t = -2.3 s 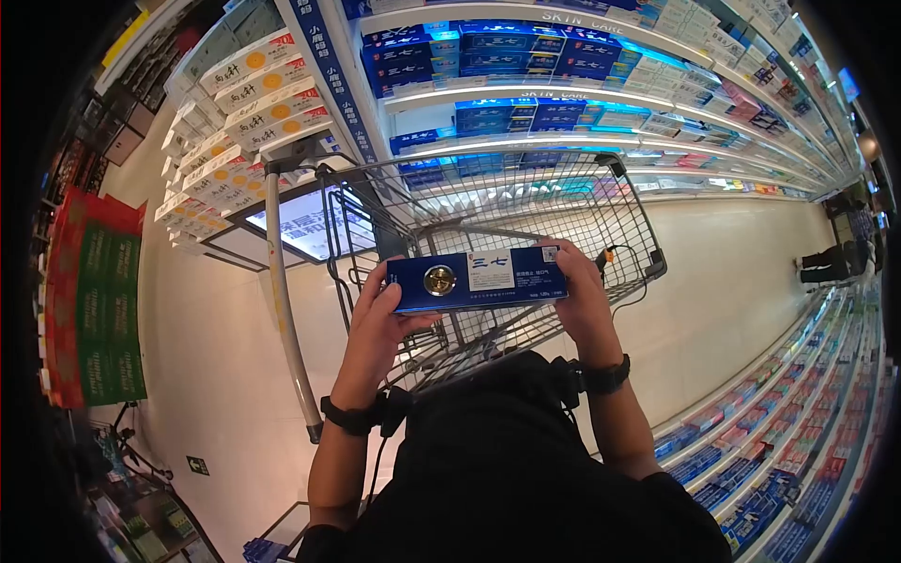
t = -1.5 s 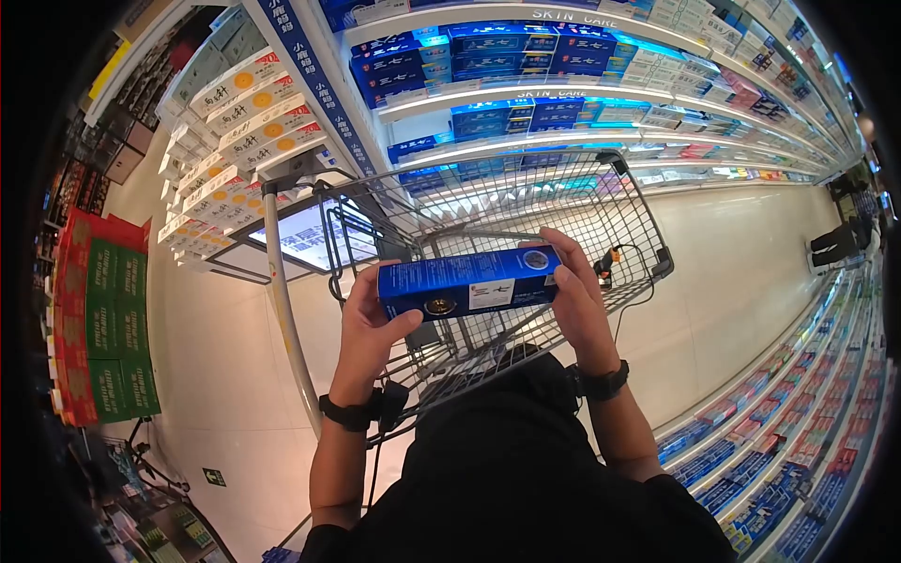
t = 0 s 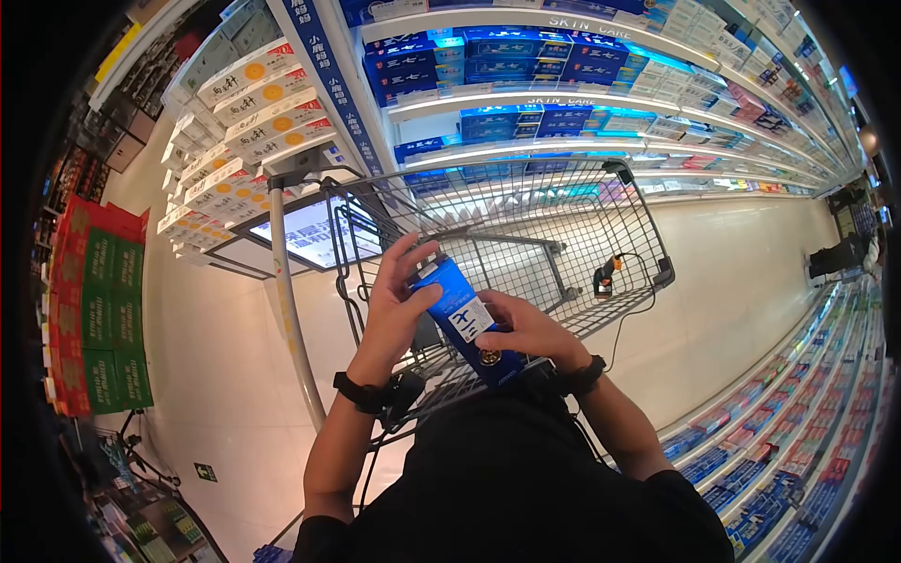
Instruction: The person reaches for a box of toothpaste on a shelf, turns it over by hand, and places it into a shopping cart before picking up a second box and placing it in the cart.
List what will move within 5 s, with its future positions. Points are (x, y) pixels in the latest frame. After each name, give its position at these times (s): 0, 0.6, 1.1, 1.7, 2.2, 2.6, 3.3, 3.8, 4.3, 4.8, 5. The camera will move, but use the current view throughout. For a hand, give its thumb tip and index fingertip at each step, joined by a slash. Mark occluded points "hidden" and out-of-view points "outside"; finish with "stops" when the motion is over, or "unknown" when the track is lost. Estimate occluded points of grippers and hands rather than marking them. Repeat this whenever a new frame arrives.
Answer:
blue toothpaste box: (467, 320) (462, 278) (444, 282) stops
left hand: (437, 289)/(414, 235) (294, 251)/(274, 241) (296, 248)/(283, 239) (298, 253)/(285, 247) (297, 257)/(289, 253) stops
right hand: (479, 342)/(468, 308) (459, 278)/(463, 278) (442, 281)/(449, 281) (446, 291)/(452, 287) (434, 199)/(432, 190) outside outside outside outside outside outside

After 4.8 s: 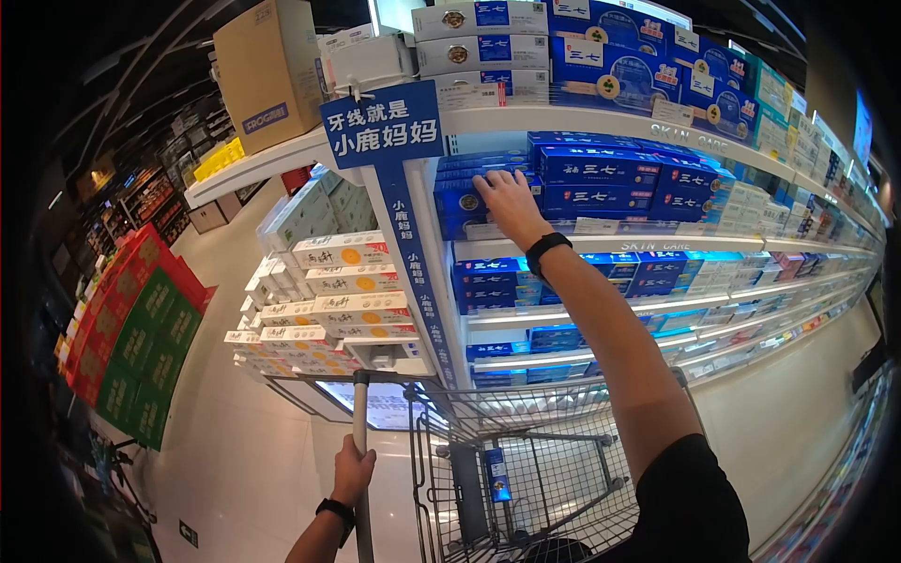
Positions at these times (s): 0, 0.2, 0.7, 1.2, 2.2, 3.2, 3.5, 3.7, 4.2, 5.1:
blue toothpaste box: (498, 476) (498, 476) (498, 476) (498, 474) (529, 477) (662, 521) (688, 509) (677, 507) (647, 504) (612, 492)
left hand: (372, 452)/(360, 444) (371, 452)/(359, 443) (373, 448)/(366, 442) (371, 448)/(359, 435) (372, 449)/(364, 441) (604, 536)/(603, 508) (640, 533)/(643, 516) (637, 532)/(636, 510) (596, 530)/(593, 502) (556, 503)/(552, 480)
right hand: (492, 199)/(478, 178) (488, 205)/(475, 174) (516, 437)/(518, 431) (497, 490)/(510, 488) (540, 479)/(550, 479) (718, 494)/(701, 488) (740, 482)/(723, 473) (730, 489)/(712, 467) (709, 478)/(686, 469) (672, 482)/(660, 450)

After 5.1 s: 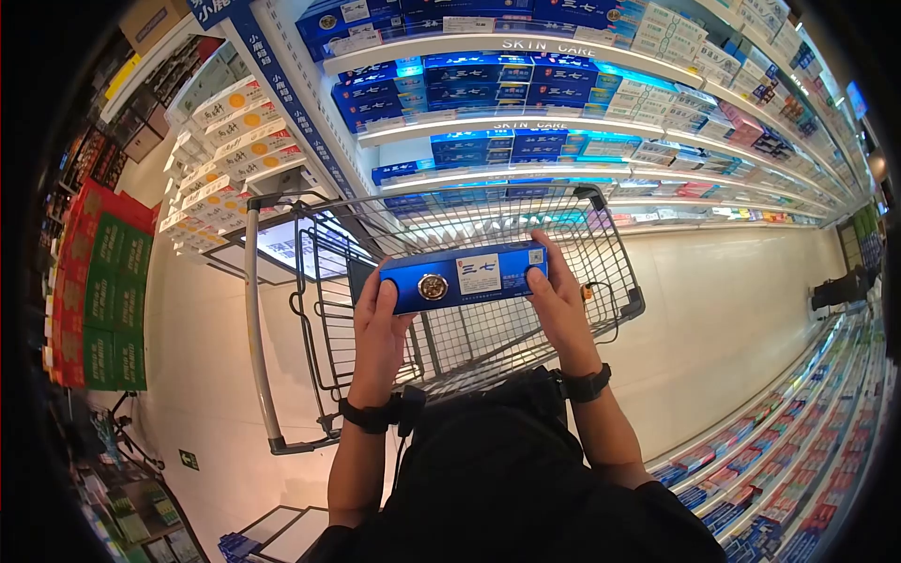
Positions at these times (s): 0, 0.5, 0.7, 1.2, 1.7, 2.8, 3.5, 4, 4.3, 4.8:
left hand: (386, 279)/(394, 260) (438, 292)/(389, 248) (442, 295)/(382, 243) (418, 279)/(382, 250) (378, 277)/(388, 257) (390, 281)/(401, 265) (401, 292)/(397, 260) (388, 284)/(398, 260) (389, 283)/(405, 261) (412, 294)/(399, 253)
right hand: (536, 270)/(531, 237) (529, 270)/(532, 235) (524, 271)/(532, 233) (518, 277)/(528, 234) (525, 279)/(533, 235) (528, 283)/(539, 247) (540, 281)/(538, 248) (542, 284)/(534, 257) (547, 278)/(535, 258) (553, 274)/(555, 236)

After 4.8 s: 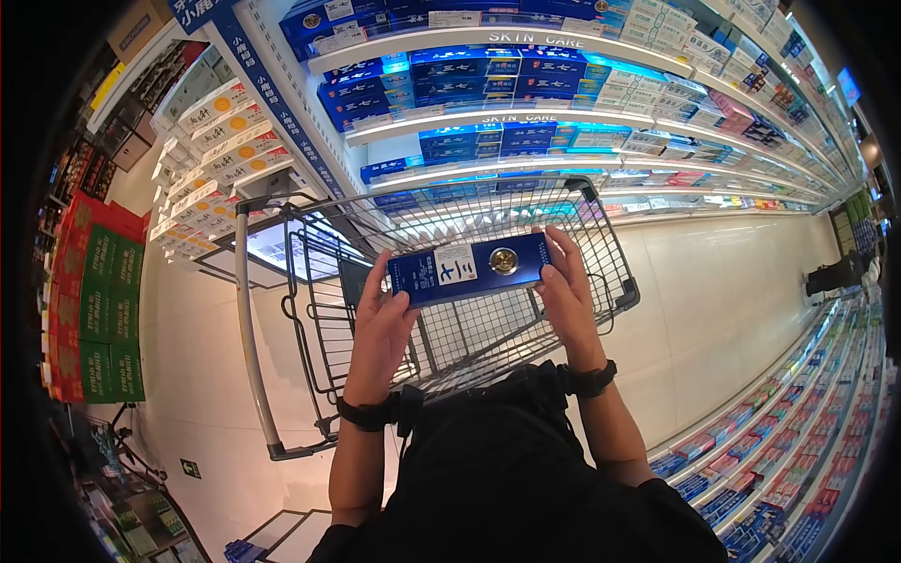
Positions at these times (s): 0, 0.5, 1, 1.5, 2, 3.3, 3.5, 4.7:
blue toothpaste box: (469, 269) (469, 266) (461, 268) (453, 283) (445, 293) (449, 337) (454, 334) (481, 293)
left hand: (405, 294)/(391, 252) (412, 302)/(403, 264) (402, 301)/(385, 262) (398, 297)/(382, 265) (372, 307)/(380, 267) (353, 334)/(332, 268) (352, 331)/(339, 268) (367, 284)/(369, 242)
right hand: (547, 268)/(548, 229) (545, 264)/(546, 231) (529, 283)/(531, 238) (518, 296)/(523, 247) (521, 290)/(521, 275) (594, 363)/(557, 243) (596, 361)/(565, 244) (598, 306)/(569, 222)

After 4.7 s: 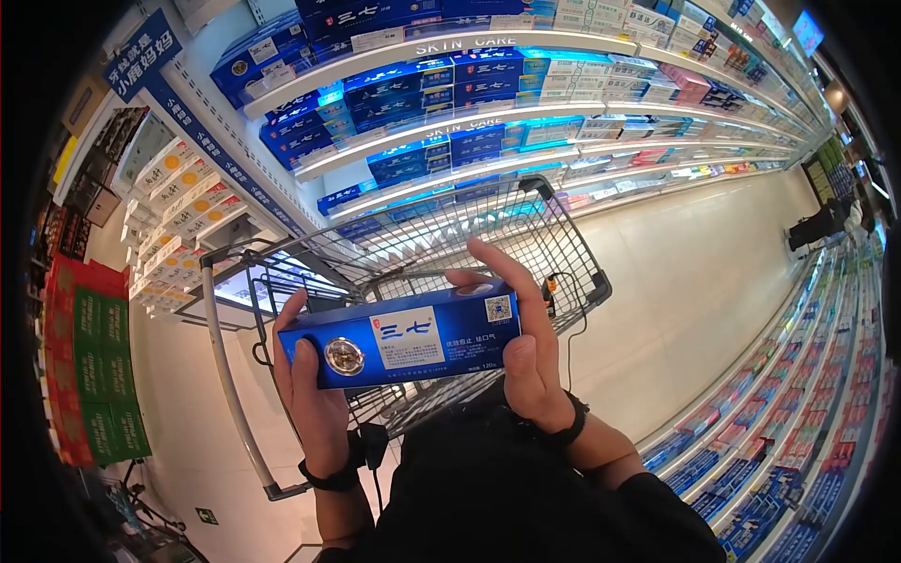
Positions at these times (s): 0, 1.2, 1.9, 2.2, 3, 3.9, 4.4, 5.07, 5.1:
blue toothpaste box: (401, 336) (533, 320) (547, 291) (539, 291) (558, 261) (542, 254) (545, 254) (544, 260) (544, 261)
left hand: (297, 342)/(302, 294) (433, 341)/(405, 292) (480, 321)/(447, 281) (456, 324)/(443, 286) (570, 346)/(525, 295) (561, 343)/(520, 289) (557, 341)/(528, 291) (554, 346)/(515, 299) (553, 347)/(514, 299)
right hand: (517, 339)/(485, 247) (616, 291)/(594, 240) (616, 295)/(604, 245) (604, 303)/(596, 251) (590, 253)/(557, 229) (574, 296)/(553, 249) (561, 304)/(550, 260) (568, 298)/(548, 258) (568, 298)/(547, 259)

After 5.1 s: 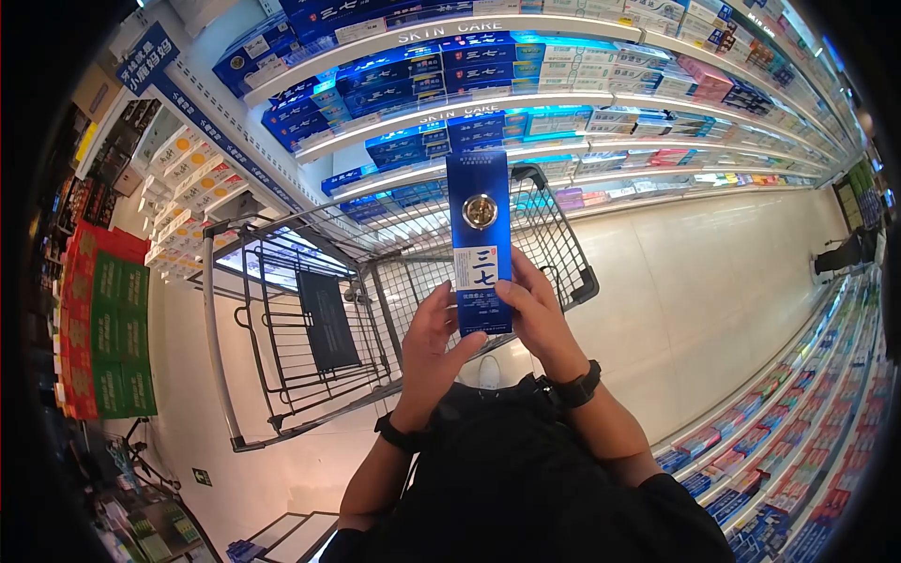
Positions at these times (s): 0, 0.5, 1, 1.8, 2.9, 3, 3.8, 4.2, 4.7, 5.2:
blue toothpaste box: (480, 243) (479, 243) (474, 243) (467, 241) (490, 238) (494, 236) (505, 244) (461, 272) (447, 273) (443, 271)
left hand: (483, 336)/(448, 282) (479, 334)/(451, 282) (479, 335)/(457, 286) (479, 330)/(461, 290) (480, 336)/(457, 291) (481, 338)/(470, 300) (458, 319)/(439, 282) (389, 301)/(382, 275) (363, 298)/(363, 274) (360, 296)/(366, 278)

